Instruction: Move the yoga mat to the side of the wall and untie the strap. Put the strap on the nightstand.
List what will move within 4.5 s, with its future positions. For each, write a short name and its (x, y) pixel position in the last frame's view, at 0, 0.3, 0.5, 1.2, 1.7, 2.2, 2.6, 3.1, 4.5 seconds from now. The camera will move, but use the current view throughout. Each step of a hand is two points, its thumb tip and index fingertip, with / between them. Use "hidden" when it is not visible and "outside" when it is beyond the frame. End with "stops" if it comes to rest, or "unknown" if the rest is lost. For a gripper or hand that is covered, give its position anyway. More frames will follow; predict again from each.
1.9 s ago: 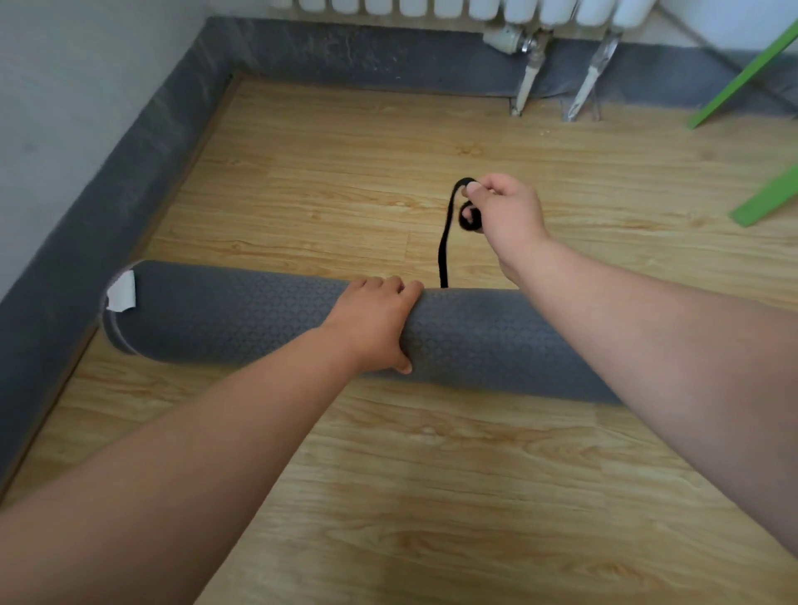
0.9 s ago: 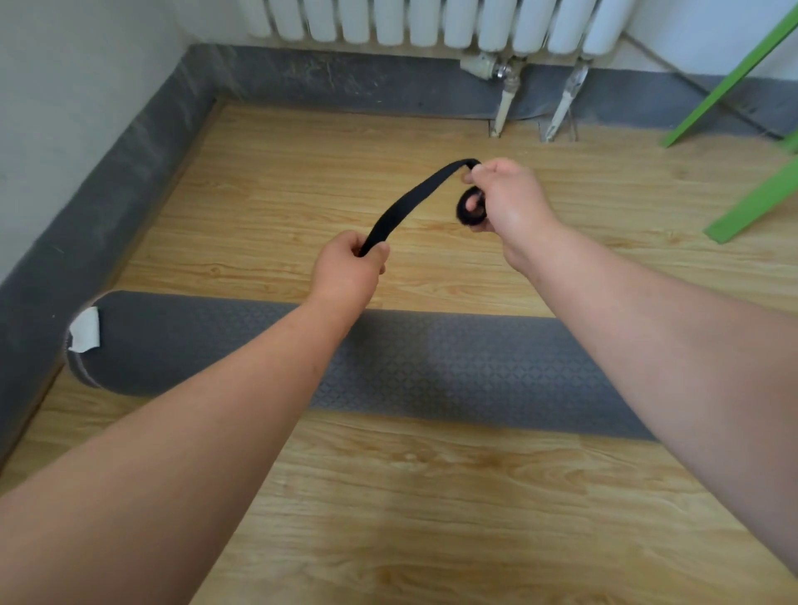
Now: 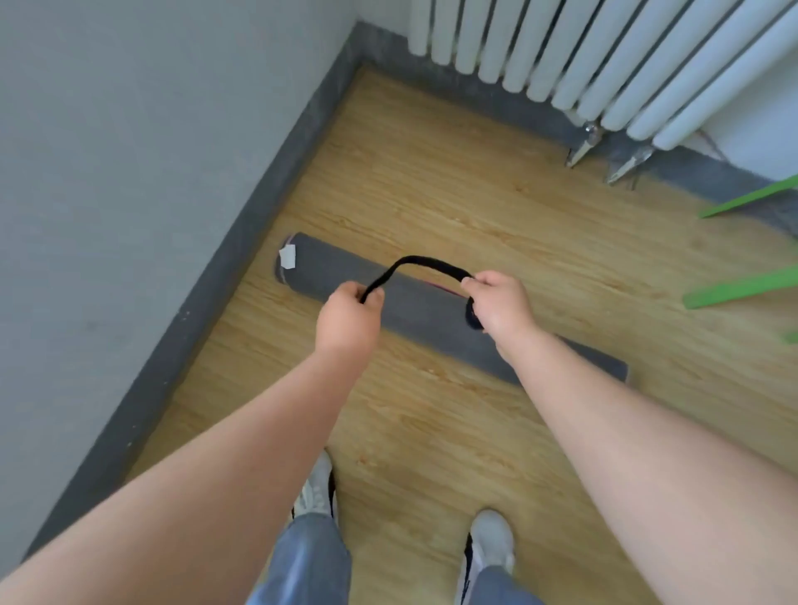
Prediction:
black strap: (420, 261) (321, 233) hidden hidden hidden hidden hidden hidden hidden
left hand: (375, 283)/(374, 300) (283, 300)/(298, 341) (72, 449)/(146, 468) unknown
right hand: (463, 277)/(459, 290) (437, 263)/(419, 284) (388, 293)/(361, 332) unknown

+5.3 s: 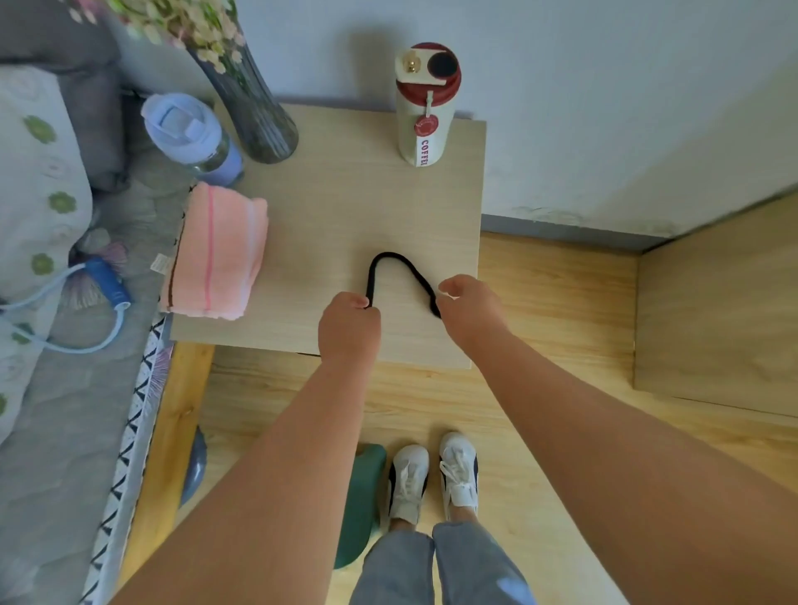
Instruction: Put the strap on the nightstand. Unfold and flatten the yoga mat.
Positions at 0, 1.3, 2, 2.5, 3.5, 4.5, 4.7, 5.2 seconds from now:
left hand: (363, 313)/(367, 297) outside unknown
right hand: (450, 295)/(440, 282) outside unknown

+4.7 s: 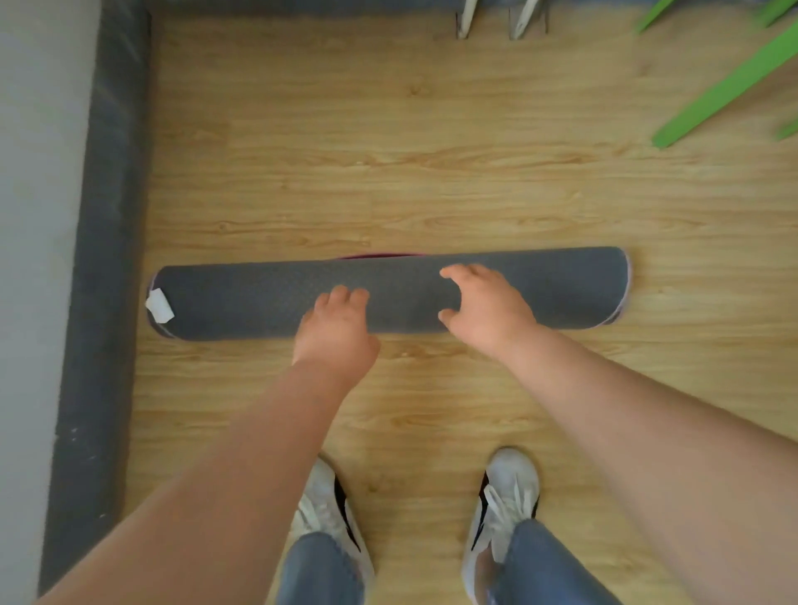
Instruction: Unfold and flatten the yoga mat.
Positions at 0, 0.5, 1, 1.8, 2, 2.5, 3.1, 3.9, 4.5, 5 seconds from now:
pink and gray yoga mat: (390, 294) (390, 294) (391, 295) (392, 243) (385, 219) (388, 224) (396, 218) (395, 233) (374, 247) (374, 247)
left hand: (371, 330)/(361, 290) (376, 244)/(377, 239) (371, 247)/(370, 245) (361, 190)/(362, 188) (353, 168)/(354, 161) (413, 228)/(386, 188) (390, 246)/(394, 191) (396, 229)/(383, 200) (404, 246)/(355, 204) (391, 100)/(319, 97)
right hand: (441, 305)/(444, 265) (406, 239)/(396, 230) (406, 245)/(406, 242) (424, 191)/(413, 189) (414, 166)/(406, 160) (408, 180)/(424, 169) (420, 174)/(437, 179) (417, 205)/(426, 193) (499, 195)/(508, 144) (474, 17)/outside

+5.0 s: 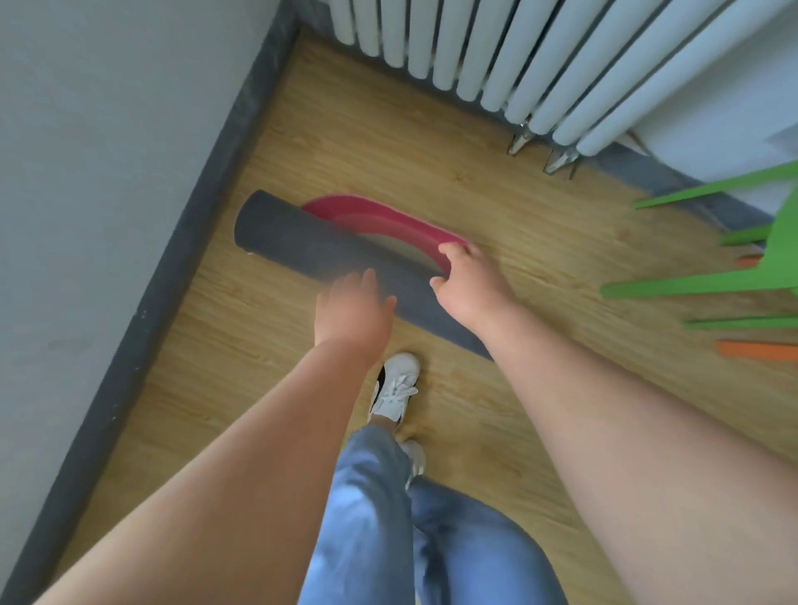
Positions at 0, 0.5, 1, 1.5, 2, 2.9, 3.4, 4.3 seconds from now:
pink and gray yoga mat: (380, 268) (380, 268) (380, 268) (380, 268) (380, 268) (377, 302) (377, 332) (368, 389)
left hand: (388, 292)/(364, 263) (435, 291)/(403, 274) (507, 385)/(464, 370) (514, 387)/(481, 374) (481, 342)/(457, 330) (430, 380)/(408, 373) (413, 430)/(398, 425) (407, 512)/(388, 506)
right hand: (438, 271)/(444, 241) (492, 253)/(461, 231) (549, 337)/(519, 313) (536, 350)/(506, 336) (468, 317)/(453, 303) (421, 354)/(416, 329) (412, 388)/(413, 374) (397, 463)/(380, 449)

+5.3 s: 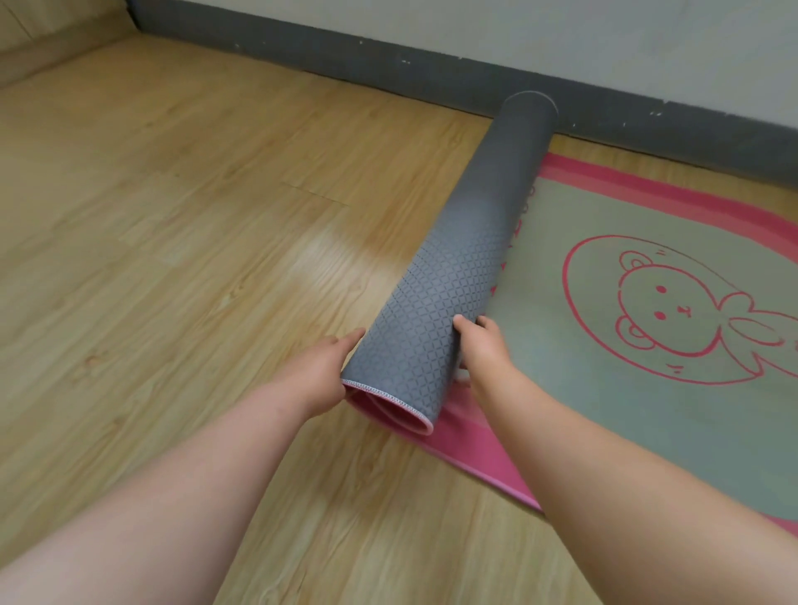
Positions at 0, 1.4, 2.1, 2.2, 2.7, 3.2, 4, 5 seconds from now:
pink and gray yoga mat: (574, 306) (519, 281) (490, 267) (491, 267) stops
left hand: (354, 376)/(365, 323) (230, 337)/(241, 316) (184, 299)/(200, 303) (185, 296)/(197, 303) (215, 296)/(214, 292) (324, 293)/(326, 289) (776, 261)/(738, 241) outside
right hand: (454, 319)/(469, 316) (327, 302)/(334, 310) (282, 293)/(291, 260) (271, 288)/(274, 252) (292, 298)/(293, 265) (408, 315)/(406, 283) (753, 311)/(726, 273) outside

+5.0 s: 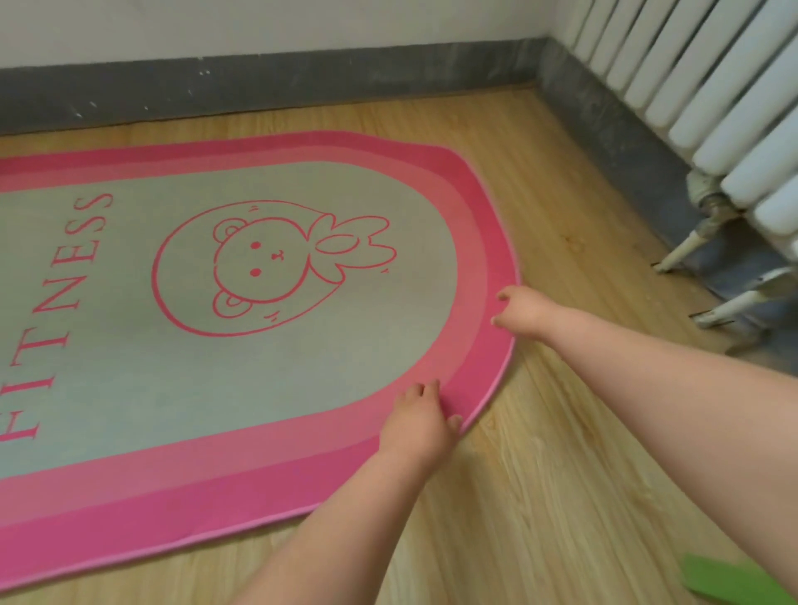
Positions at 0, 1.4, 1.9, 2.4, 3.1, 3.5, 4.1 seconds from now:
pink and gray yoga mat: (125, 318) (195, 308) (206, 304) (198, 304) (198, 304) (198, 304) (109, 315)
left hand: (458, 413)/(435, 377) (485, 427)/(511, 375) (528, 427)/(515, 382) (417, 362)/(406, 320) outside outside outside
right hand: (497, 316)/(501, 300) (601, 294)/(584, 290) (599, 298)/(604, 281) (429, 245)/(434, 222) outside/(2, 240) outside outside

